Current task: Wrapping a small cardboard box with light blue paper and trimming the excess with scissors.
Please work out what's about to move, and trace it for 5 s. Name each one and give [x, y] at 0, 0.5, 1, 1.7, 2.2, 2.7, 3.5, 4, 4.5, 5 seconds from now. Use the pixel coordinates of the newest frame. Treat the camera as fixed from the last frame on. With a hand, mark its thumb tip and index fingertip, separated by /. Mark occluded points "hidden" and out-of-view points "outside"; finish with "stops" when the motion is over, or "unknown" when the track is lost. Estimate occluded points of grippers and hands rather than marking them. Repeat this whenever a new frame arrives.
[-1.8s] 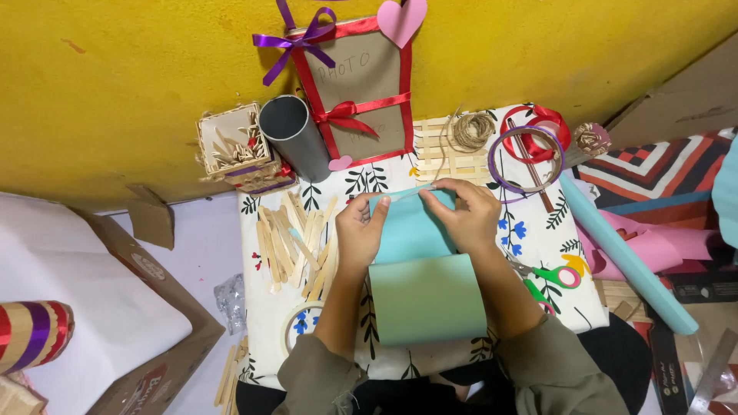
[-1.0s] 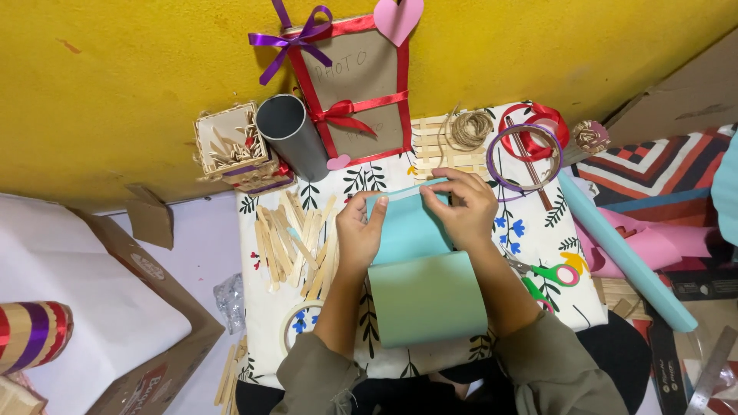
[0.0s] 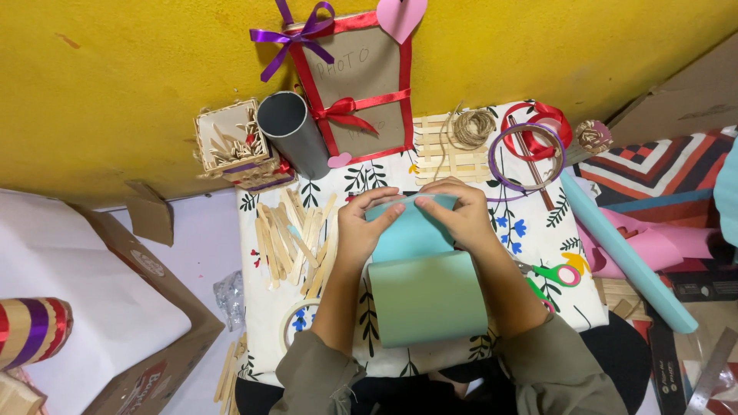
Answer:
white tape backing strip: [408, 198] [409, 198] [407, 191] hidden hidden hidden hidden hidden [401, 188] [531, 160]
left hand: [406, 208]/[398, 191] [401, 206]/[401, 201] [382, 198]/[389, 199] [380, 200]/[387, 202] [381, 204]/[387, 197] [382, 203]/[388, 198] [387, 207]/[387, 199] [388, 203]/[388, 199] [384, 202]/[386, 201] [377, 199]/[379, 194]
right hand: [418, 201]/[420, 197] [419, 199]/[415, 197] [431, 187]/[425, 187] [392, 197]/[394, 188] [389, 196]/[393, 192] [386, 192]/[393, 193] [388, 193]/[396, 193] [394, 197]/[396, 193] [404, 186]/[406, 188] [546, 158]/[543, 161]

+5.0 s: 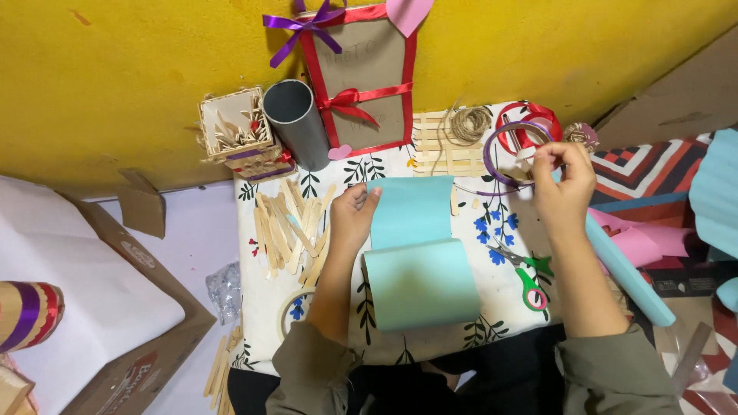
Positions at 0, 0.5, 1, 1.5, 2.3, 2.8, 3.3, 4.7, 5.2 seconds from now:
light blue paper sheet: [417, 256] [419, 266] [419, 270] [423, 275] [430, 298] [447, 303] [435, 305] [431, 253] [445, 307]
small red cardboard box with white inside: hidden hidden [419, 283] [422, 289] [432, 304] [439, 314] hidden [421, 276] hidden
white tape backing strip: [525, 156] [476, 210] stops
left hand: [376, 192]/[379, 187] [332, 233]/[332, 218] [393, 333]/[382, 319] [394, 333]/[380, 302] [402, 334]/[400, 320] [408, 360]/[398, 342] [403, 333]/[392, 302] [405, 319]/[397, 309] [390, 304]/[400, 306]
right hand: [538, 153]/[536, 156] [508, 259]/[491, 266] [463, 291]/[470, 290] [465, 300]/[474, 291] [480, 269]/[470, 266] [531, 255]/[522, 243] [527, 278]/[512, 276] [550, 260]/[559, 256] [595, 372]/[595, 354]

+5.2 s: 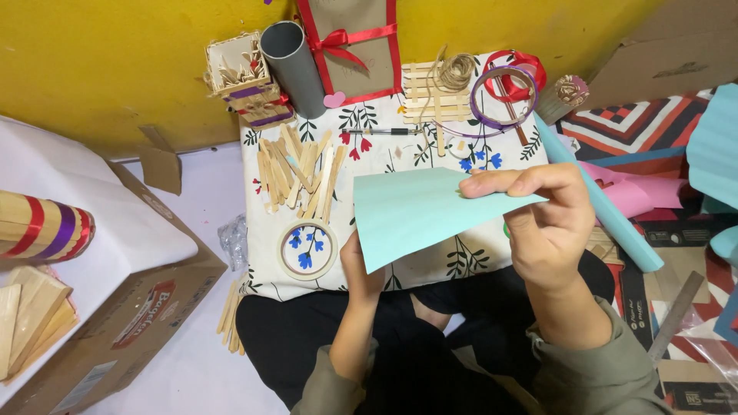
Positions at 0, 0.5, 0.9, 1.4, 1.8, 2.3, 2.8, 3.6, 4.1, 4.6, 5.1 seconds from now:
light blue paper sheet: [417, 211] [416, 238] [412, 224] [395, 232] [385, 228] [382, 227] [391, 218] [394, 179] stops
small red cardboard box with white inside: hidden hidden hidden [428, 216] [418, 212] [413, 210] [410, 195] hidden hidden hidden hidden
left hand: [375, 226]/[384, 228] [366, 215]/[376, 213] [356, 193]/[375, 193] [357, 214]/[376, 213] [350, 215]/[373, 212] [354, 215]/[371, 209] [344, 204]/[359, 198] [357, 169]/[354, 165] stops
right hand: [514, 205]/[520, 199] [480, 270]/[477, 281] [469, 275]/[464, 281] [461, 281]/[452, 284] [449, 280]/[443, 279] [443, 272]/[438, 276] [449, 232]/[443, 242] [444, 190]/[437, 195] [438, 188]/[434, 197] [440, 189]/[435, 193] [464, 179]/[456, 176]

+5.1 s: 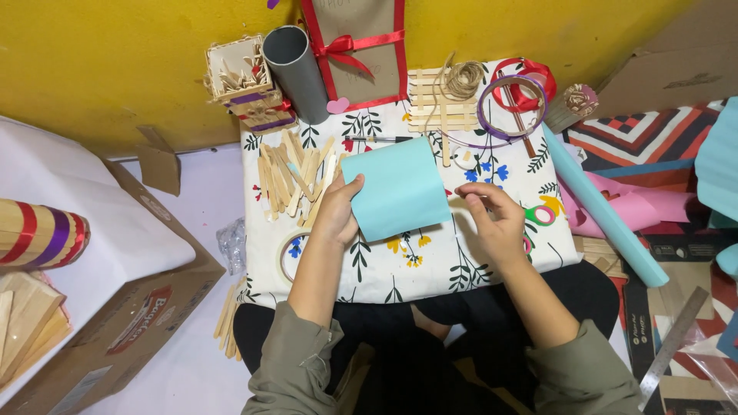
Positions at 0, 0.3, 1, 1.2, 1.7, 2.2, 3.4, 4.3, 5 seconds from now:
light blue paper sheet: [397, 188] [395, 187] [396, 187] [394, 185] [395, 182] [396, 180] [393, 178] [408, 210] [405, 204]
left hand: [357, 178]/[353, 167] [357, 178]/[354, 167] [354, 179]/[354, 169] [354, 175]/[354, 166] [364, 178]/[358, 164] [391, 219]/[380, 207] [389, 212]/[378, 197] [388, 220]/[380, 203] [397, 229]/[386, 213]
right hand: [469, 193]/[460, 189] [443, 204]/[447, 201] [443, 206]/[447, 208] [442, 203]/[446, 205] [440, 198]/[446, 199] [441, 199]/[447, 199] [443, 202]/[444, 186] [461, 233]/[459, 220] [457, 238]/[458, 224]

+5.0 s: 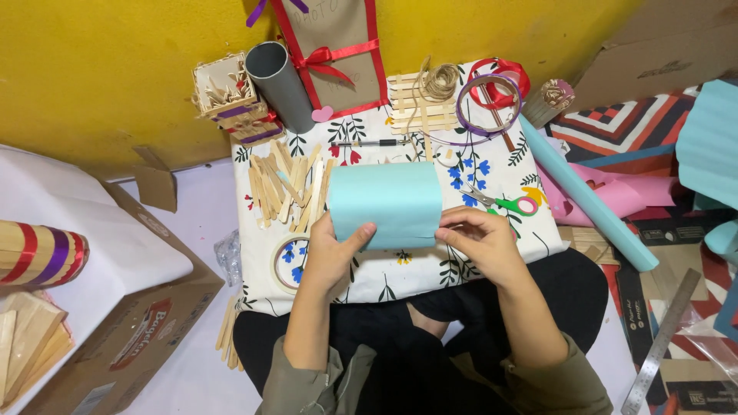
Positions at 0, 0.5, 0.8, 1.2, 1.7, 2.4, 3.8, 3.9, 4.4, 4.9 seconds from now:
light blue paper sheet: [384, 205] [377, 213] [374, 221] [377, 221] [380, 216] [383, 213] [399, 217] [401, 219] [406, 219] [408, 220]
small red cardboard box with white inside: [382, 205] [375, 210] [373, 215] [377, 216] [378, 210] [381, 208] [408, 211] [411, 214] [404, 214] [405, 212]
left hand: [378, 229]/[367, 215] [383, 253]/[399, 230] [345, 252]/[334, 204] [326, 254]/[337, 196] [393, 255]/[343, 185] [395, 254]/[351, 182] [421, 266]/[365, 193] [426, 265]/[366, 191] [385, 262]/[359, 182] [374, 187]/[389, 174]
right hand: [438, 235]/[438, 221] [419, 248]/[431, 198] [455, 221]/[439, 169] [439, 214]/[406, 184] [386, 256]/[405, 179] [381, 258]/[398, 201] [388, 240]/[385, 232] [398, 246]/[389, 230] [457, 166]/[444, 158] [430, 177]/[425, 168]

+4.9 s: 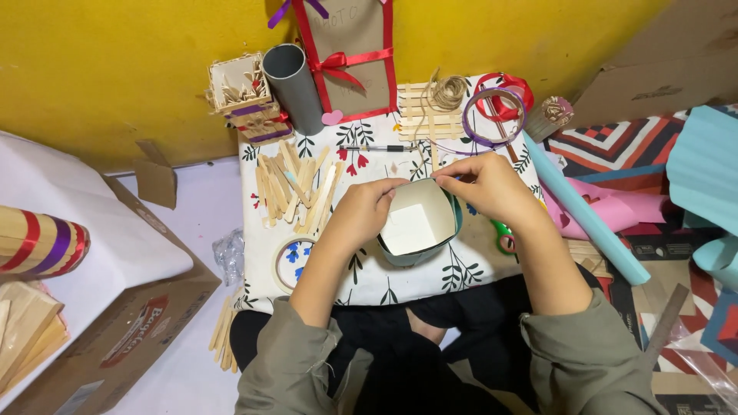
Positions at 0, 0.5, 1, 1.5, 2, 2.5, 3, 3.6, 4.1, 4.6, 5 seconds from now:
light blue paper sheet: [421, 226] [421, 226] [414, 226] [409, 223] [405, 213] [416, 232] [418, 236] [392, 229] [404, 240] [405, 252] [419, 237]
small red cardboard box with white inside: [417, 218] [418, 216] [410, 221] [412, 220] [402, 215] [416, 232] [424, 235] [520, 217] [434, 135] [416, 146] [416, 146]
left hand: [389, 191]/[404, 180] [407, 185]/[418, 176] [388, 244]/[366, 170] [429, 273]/[371, 200] [380, 255]/[341, 214] [376, 253]/[368, 249] [376, 255]/[372, 258] [344, 252]/[352, 243] [347, 250]/[361, 240] [348, 253]/[361, 241] [358, 255]/[345, 231]
right hand: [444, 185]/[439, 176] [443, 183]/[438, 175] [427, 200]/[421, 198] [387, 231]/[396, 236] [458, 220]/[445, 221] [461, 259]/[455, 255] [471, 261]/[466, 257] [583, 250]/[585, 243] [450, 152]/[444, 156] [438, 239]/[438, 199] [462, 219]/[453, 202]

